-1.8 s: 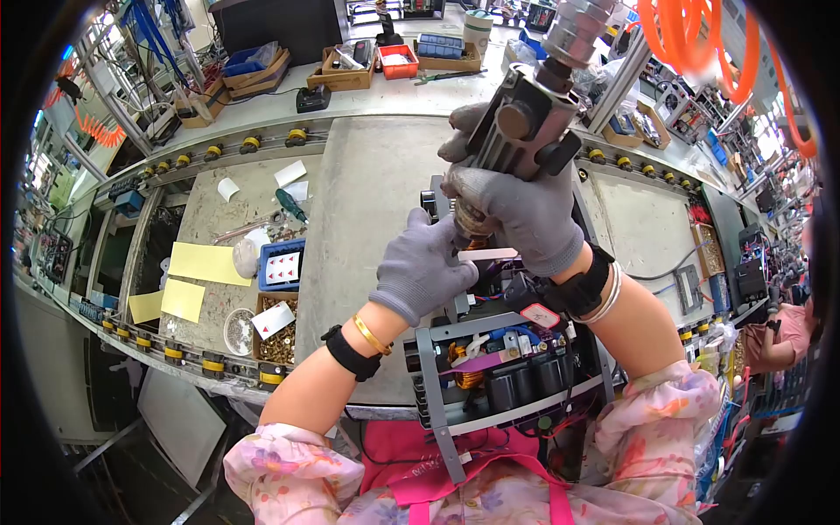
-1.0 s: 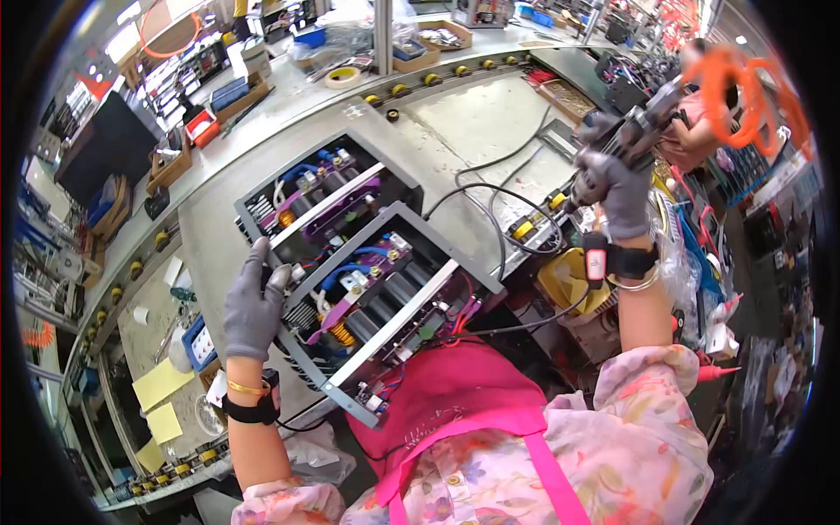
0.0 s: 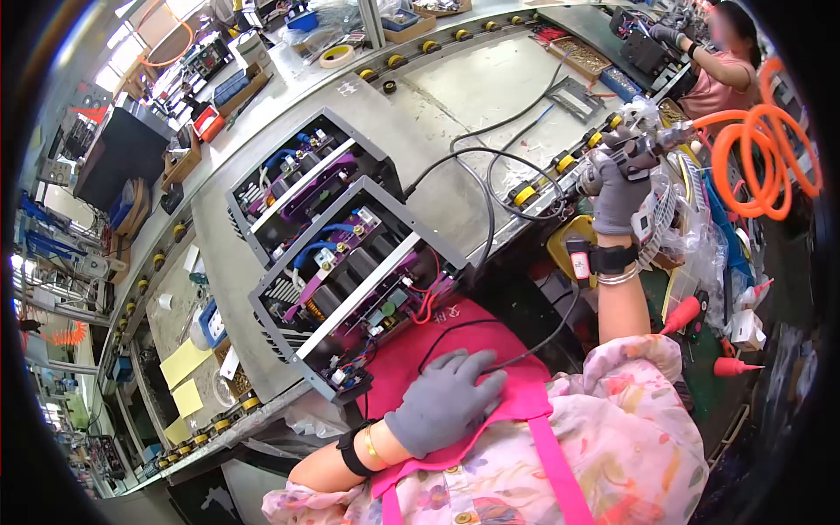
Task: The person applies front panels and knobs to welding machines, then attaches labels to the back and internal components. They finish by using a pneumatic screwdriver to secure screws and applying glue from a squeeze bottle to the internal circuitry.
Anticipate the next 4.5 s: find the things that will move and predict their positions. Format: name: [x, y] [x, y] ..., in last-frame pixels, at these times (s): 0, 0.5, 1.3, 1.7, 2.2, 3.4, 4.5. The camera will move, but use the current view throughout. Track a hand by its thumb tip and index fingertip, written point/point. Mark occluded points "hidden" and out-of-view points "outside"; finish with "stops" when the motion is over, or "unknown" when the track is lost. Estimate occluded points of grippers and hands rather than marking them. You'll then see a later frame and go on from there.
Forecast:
pneumatic screwdriver: [630, 156] [606, 153] [580, 146] stops
red glue squeeze bottle: [680, 316] [680, 316] [680, 316] [665, 340] [261, 126] [236, 162] [392, 113]
left hand: [488, 397]/[491, 376] [316, 358]/[307, 346] [311, 339]/[306, 331] [302, 344]/[302, 336] [262, 347]/[252, 335] [287, 347]/[279, 334] [294, 348]/[287, 339]
right hand: [594, 156]/[615, 135] [581, 156]/[601, 147] [676, 260]/[687, 245] [674, 302]/[693, 294] [499, 93]/[508, 1] [217, 174]/[201, 144] [398, 123]/[402, 91]

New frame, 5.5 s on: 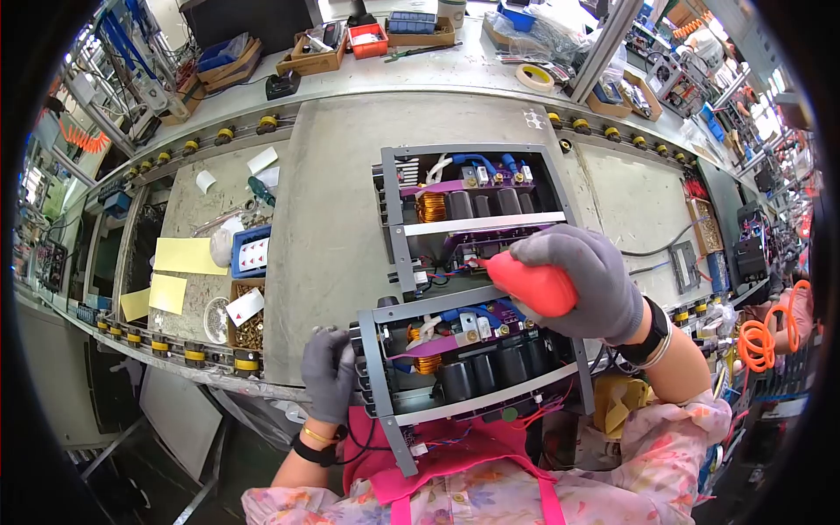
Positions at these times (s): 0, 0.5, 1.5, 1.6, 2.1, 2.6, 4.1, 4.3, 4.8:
red glue squeeze bottle: [530, 282] [528, 283] [504, 263] [504, 272] [648, 197] [607, 144] [535, 147] [530, 143] [568, 134]
open-frame welding machine: [472, 217] [472, 217] [466, 208] [465, 209] [481, 187] [452, 135] [432, 189] [433, 188] [441, 172]
left hand: [347, 347]/[340, 335] [384, 263]/[385, 268] [385, 249]/[403, 251] [385, 248]/[403, 249] [366, 194]/[386, 221] [384, 134]/[385, 170] [421, 187]/[404, 182] [422, 190]/[404, 184] [420, 182]/[402, 179]
right hand: [518, 289]/[527, 256] [518, 288]/[525, 256] [487, 287]/[496, 225] [488, 294]/[494, 235] [640, 244]/[706, 172] [599, 163]/[645, 116] [512, 156]/[543, 121] [508, 151]/[536, 113] [549, 143]/[575, 102]

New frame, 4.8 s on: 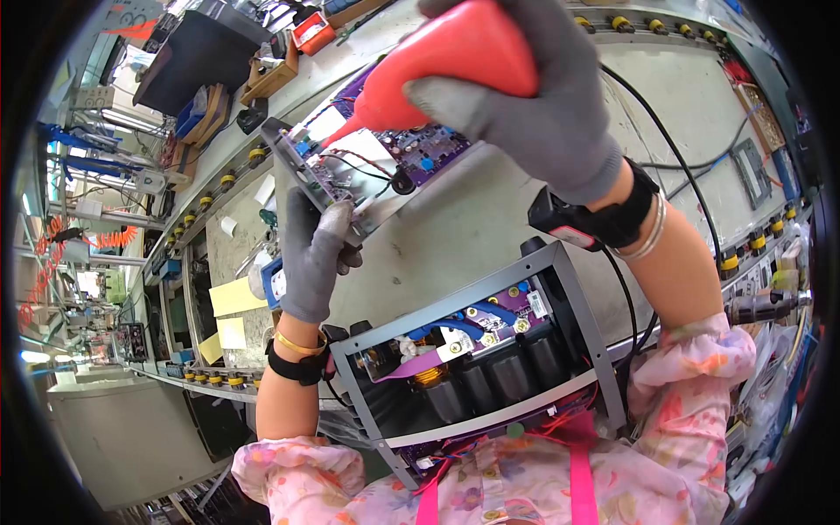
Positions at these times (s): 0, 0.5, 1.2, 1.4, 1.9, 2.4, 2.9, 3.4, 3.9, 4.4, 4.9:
red glue squeeze bottle: [446, 66] [414, 93] [448, 517] [381, 492] [373, 493] [684, 459] [671, 440] [673, 458] [549, 503] [553, 504] outside
open-frame welding machine: [394, 155] [385, 157] [391, 112] stops
left hand: [336, 201]/[335, 193] [345, 204]/[339, 206] [281, 298]/[301, 273] [319, 372]/[334, 353] [363, 374]/[368, 364] [364, 371]/[365, 358] [371, 368]/[366, 351] [372, 372]/[362, 353] [379, 373]/[373, 359] [373, 371]/[371, 360] [367, 380]/[366, 366]
right hand: [419, 98]/[430, 8] [402, 117]/[393, 26] [468, 509]/outside [424, 487]/[354, 507] [397, 486]/[342, 496] [684, 475]/[739, 434] [666, 449]/[714, 412] [666, 475]/[718, 426] [541, 498]/[569, 506] [545, 495]/[570, 509] outside

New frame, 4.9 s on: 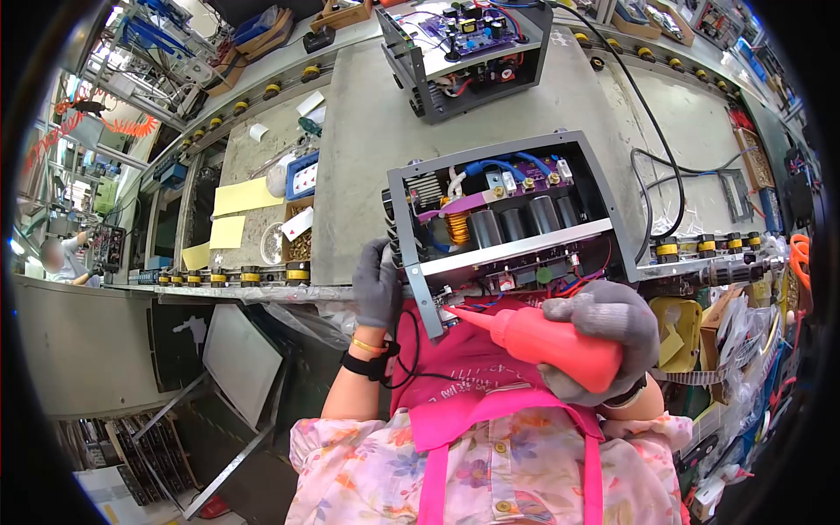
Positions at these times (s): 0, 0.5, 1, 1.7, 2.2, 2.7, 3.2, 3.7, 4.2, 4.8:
red glue squeeze bottle: [554, 345] [563, 360] [599, 357] [528, 261] [565, 275] [554, 290] [607, 297] [499, 230] [523, 253] [723, 399]
open-frame welding machine: [507, 230] [507, 230] [513, 207] [511, 185] [508, 180] [503, 182] [481, 121] stops
left hand: [386, 255]/[388, 242] [394, 287]/[402, 268] [452, 310]/[435, 267] [399, 221]/[398, 191] [406, 222]/[408, 191] [406, 210]/[410, 185] [359, 121]/[400, 126] [295, 227]/[323, 228] [296, 248]/[319, 248] [296, 225]/[276, 218]
right hand: [534, 361]/[579, 314] [536, 382]/[583, 335] [578, 384]/[646, 385] [538, 267]/[582, 218] [559, 283]/[615, 229] [549, 312]/[598, 274] [583, 317]/[646, 289] [484, 256]/[487, 229] [515, 272]/[541, 238] [746, 389]/[753, 390]

